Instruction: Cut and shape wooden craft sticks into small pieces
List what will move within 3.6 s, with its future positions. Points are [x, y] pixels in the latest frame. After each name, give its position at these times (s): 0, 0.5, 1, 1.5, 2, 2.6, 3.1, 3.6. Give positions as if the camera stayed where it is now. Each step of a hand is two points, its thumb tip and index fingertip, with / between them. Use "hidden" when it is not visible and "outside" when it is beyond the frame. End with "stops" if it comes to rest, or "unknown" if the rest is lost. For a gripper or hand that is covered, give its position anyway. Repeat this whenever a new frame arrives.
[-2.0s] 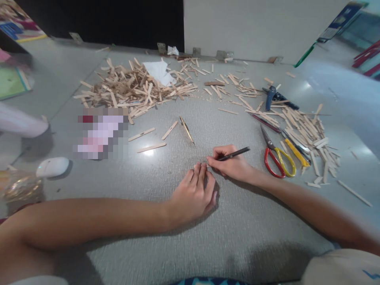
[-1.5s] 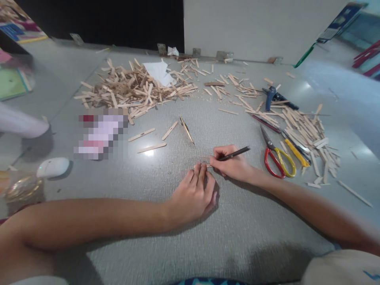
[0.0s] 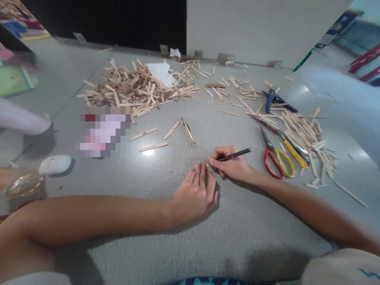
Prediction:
black pen-style craft knife: [232, 156] [231, 156] [231, 157] [231, 156] [237, 152] [234, 154] [236, 154] [214, 142]
right hand: [201, 160]/[218, 167] [200, 161]/[219, 168] [200, 161]/[219, 168] [201, 161]/[218, 168] [204, 157]/[220, 164] [206, 151]/[213, 153] [211, 148]/[212, 149] [218, 147]/[215, 129]

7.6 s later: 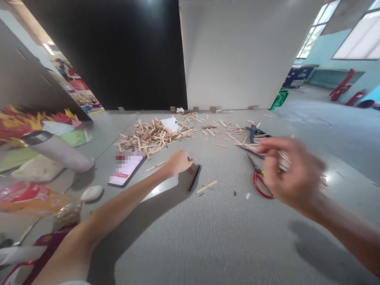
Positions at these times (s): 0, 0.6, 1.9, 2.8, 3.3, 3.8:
gold tweezers: [191, 160] [215, 161] [231, 171] [231, 175] [230, 177] [229, 178]
wooden craft stick: [207, 187] [207, 187] [208, 205] [210, 182] stops
left hand: [196, 158]/[191, 157] [208, 169]/[206, 176] [199, 197]/[207, 197] [205, 203]/[214, 188] [208, 205]/[216, 186] [209, 206]/[216, 186]
right hand: [253, 153]/[247, 147] [205, 163]/[204, 170] [210, 170]/[216, 176] [209, 171]/[218, 182] stops

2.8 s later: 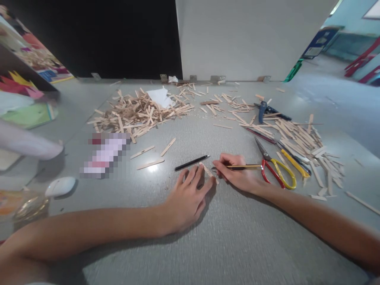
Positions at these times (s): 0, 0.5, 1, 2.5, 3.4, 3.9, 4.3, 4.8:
gold tweezers: [239, 167] [236, 170] [235, 170] [239, 183] [238, 176] [237, 178] [238, 181] [238, 184]
left hand: [203, 195]/[214, 179] [207, 197]/[217, 176] [208, 198]/[217, 176] [213, 211]/[220, 180] stops
right hand: [210, 161]/[220, 173] [208, 162]/[221, 173] [208, 163]/[221, 174] [214, 171]/[225, 182] [213, 166]/[224, 179] [212, 167]/[224, 179] [213, 169]/[223, 181] [214, 172]/[225, 184]

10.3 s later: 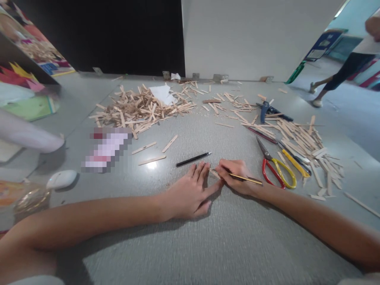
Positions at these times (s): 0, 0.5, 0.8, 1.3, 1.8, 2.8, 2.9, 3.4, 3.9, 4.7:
gold tweezers: [239, 177] [238, 176] [238, 176] [238, 176] [238, 176] [237, 176] [237, 176] [238, 182] [241, 183] [268, 169]
right hand: [214, 167]/[225, 176] [213, 167]/[224, 176] [213, 167]/[223, 177] [213, 167]/[223, 176] [214, 167]/[224, 176] [213, 167]/[225, 177] [213, 167]/[225, 177] [215, 171]/[223, 182] [217, 171]/[226, 183] [235, 151]/[238, 163]

